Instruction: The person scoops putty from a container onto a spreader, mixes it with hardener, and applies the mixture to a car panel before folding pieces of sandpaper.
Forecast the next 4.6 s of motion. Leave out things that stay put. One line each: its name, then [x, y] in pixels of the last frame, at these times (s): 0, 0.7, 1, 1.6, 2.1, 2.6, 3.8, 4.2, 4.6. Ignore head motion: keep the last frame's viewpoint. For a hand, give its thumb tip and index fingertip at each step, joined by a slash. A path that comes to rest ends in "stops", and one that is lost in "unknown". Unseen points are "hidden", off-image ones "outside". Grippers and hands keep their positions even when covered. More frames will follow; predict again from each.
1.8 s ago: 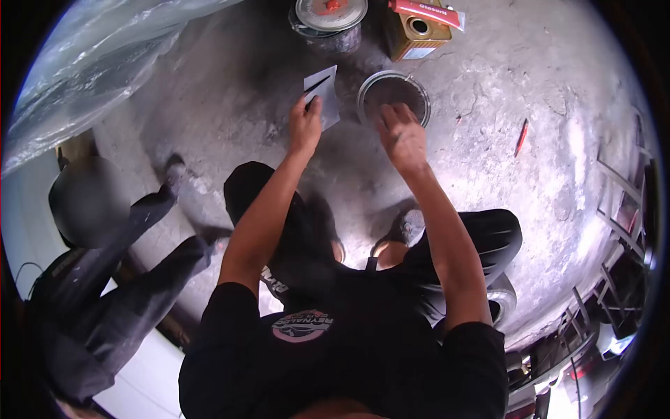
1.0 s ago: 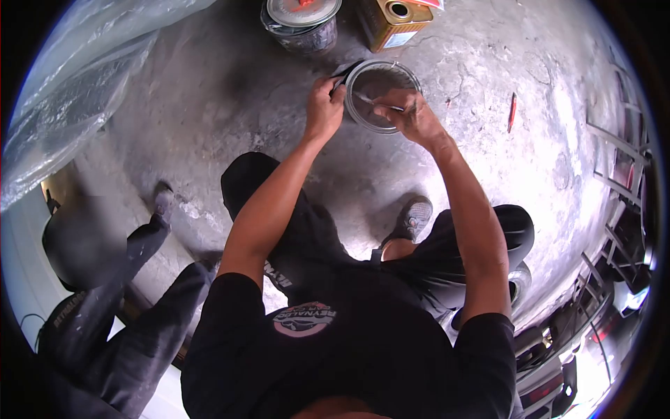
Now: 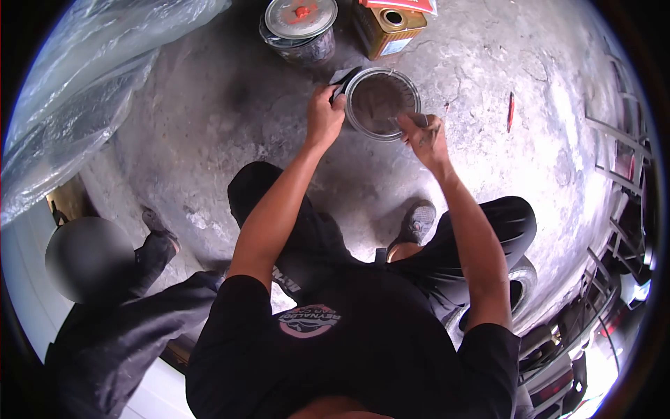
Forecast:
wide metal putty spreader: [343, 85] [345, 83] [333, 81] [328, 85] [339, 86] [340, 84] [351, 96] [351, 94] [344, 84]
narrower metal putty spreader: [341, 74] [340, 75] [331, 68] [316, 45] [328, 40] [326, 47] [344, 61] [344, 58] [336, 47]
long flat metal stirring stick: [408, 119] [391, 118] [408, 122] [471, 135] [439, 122] [423, 110] [417, 131] [425, 135] [442, 141]
left hand: [342, 95]/[339, 86] [344, 97]/[340, 88] [330, 88]/[330, 82] [311, 67]/[318, 64] [310, 60]/[329, 57] [308, 65]/[322, 59] [328, 80]/[345, 74] [327, 78]/[345, 72] [320, 73]/[339, 67]
right hand: [401, 119]/[399, 123] [407, 119]/[403, 122] [434, 130]/[428, 129] [533, 178]/[520, 163] [507, 156]/[491, 140] [481, 151]/[465, 127] [473, 191]/[466, 179] [486, 201]/[481, 187] [504, 207]/[500, 191]

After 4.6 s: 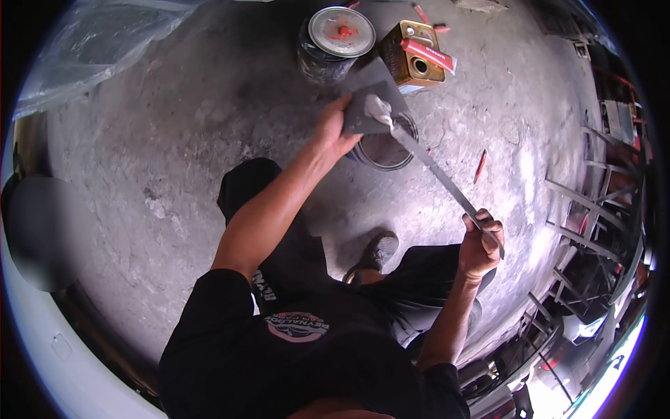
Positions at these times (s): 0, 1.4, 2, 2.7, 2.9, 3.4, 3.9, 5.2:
wide metal putty spreader: [367, 110] [354, 107] [360, 103] [367, 109] [366, 106] [366, 103] [372, 106] [371, 128]
narrower metal putty spreader: [373, 75] [357, 66] [363, 64] [376, 72] [373, 72] [375, 68] [380, 70] [403, 93]
long flat metal stirring stick: [445, 180] [405, 141] [471, 172] [450, 164] [446, 166] [455, 163] [472, 163] hidden
left hand: [350, 93]/[368, 93] [334, 80]/[344, 77] [341, 75]/[352, 81] [353, 84]/[369, 84] [349, 87]/[365, 85] [354, 85]/[372, 85] [354, 86]/[375, 87] [355, 95]/[374, 97]
right hand: [487, 238]/[484, 226] [427, 136]/[418, 136] [522, 203]/[506, 188] [497, 223]/[489, 202] [484, 227]/[479, 209] [499, 236]/[497, 216] [520, 246]/[517, 224] [400, 126]/[399, 116]

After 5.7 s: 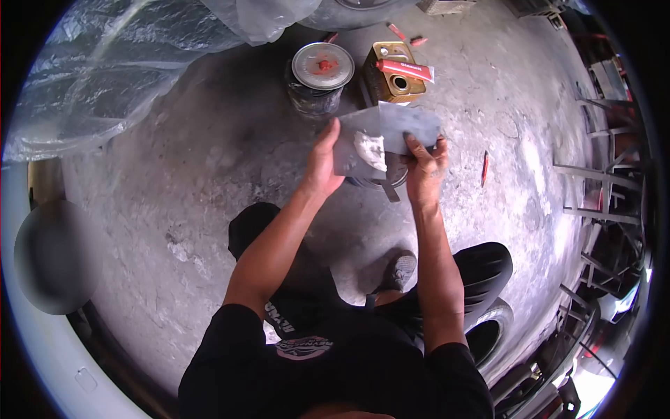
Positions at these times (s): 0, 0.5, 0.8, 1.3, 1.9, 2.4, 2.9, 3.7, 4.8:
wide metal putty spreader: [360, 144] [359, 145] [361, 145] [357, 142] [349, 137] [355, 146] [347, 142] [337, 134] [339, 145]
narrower metal putty spreader: [408, 128] [427, 135] [404, 141] [374, 154] [377, 163] [385, 167] [399, 141] [398, 157] [371, 165]
left hand: [337, 119]/[357, 118] [342, 121]/[359, 119] [338, 121]/[351, 120] [338, 126]/[346, 145] [324, 115]/[337, 119] [331, 125]/[350, 125] [323, 122]/[345, 122] [311, 112]/[331, 115] [317, 121]/[330, 140]
right hand: [413, 135]/[422, 128] [429, 146]/[429, 135] [416, 161]/[403, 135] [384, 174]/[365, 150] [392, 190]/[371, 169] [394, 192]/[375, 167] [420, 171]/[398, 145] [412, 179]/[397, 161] [382, 195]/[360, 179]

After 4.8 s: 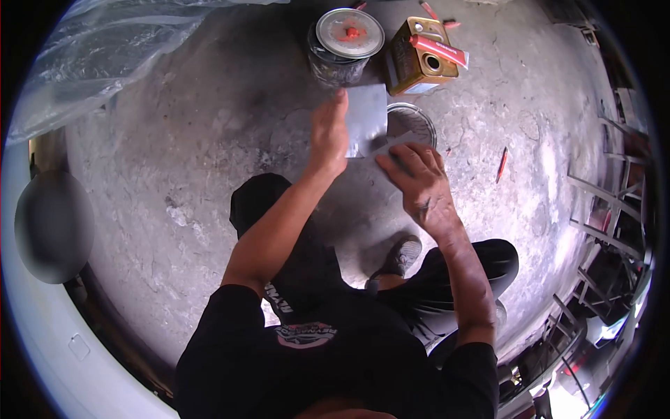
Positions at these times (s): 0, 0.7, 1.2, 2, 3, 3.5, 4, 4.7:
wide metal putty spreader: [364, 118] [366, 113] [367, 116] [365, 117] [328, 106] [329, 108] [329, 107] [321, 105]
narrower metal putty spreader: [398, 146] [415, 141] [385, 142] [408, 127] [361, 32] [355, 34] stops
left hand: [342, 89]/[354, 112] [338, 81]/[360, 83] [343, 89]/[346, 118] [346, 96]/[366, 95] [305, 86]/[320, 84] [305, 86]/[321, 84] [305, 86]/[321, 82] [299, 83]/[314, 79]
right hand: [405, 181]/[384, 160] [424, 162]/[407, 134] [395, 173]/[375, 150] [420, 162]/[396, 131] [374, 37]/[362, 31] [373, 38]/[360, 32] [372, 40]/[361, 33] [367, 43]/[359, 36]

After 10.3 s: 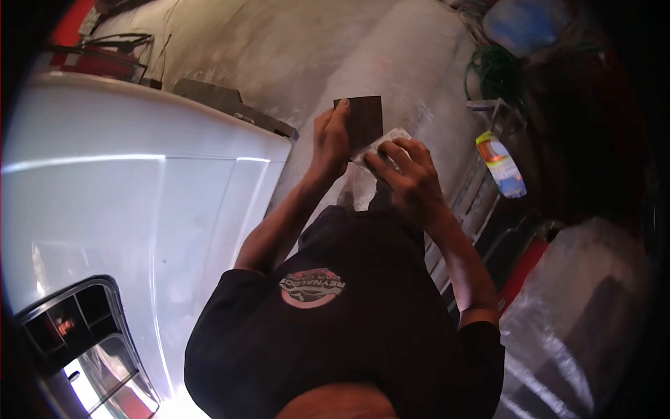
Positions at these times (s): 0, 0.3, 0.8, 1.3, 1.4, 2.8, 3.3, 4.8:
wide metal putty spreader: [362, 123] [393, 13] outside outside outside hidden hidden hidden
narrower metal putty spreader: [381, 147] [439, 50] outside outside outside hidden hidden hidden
left hand: [342, 100]/[359, 114] outside/[382, 11] outside outside outside unknown
right hand: [385, 171]/[373, 156] [452, 69]/[441, 51] [457, 5]/outside outside outside unknown

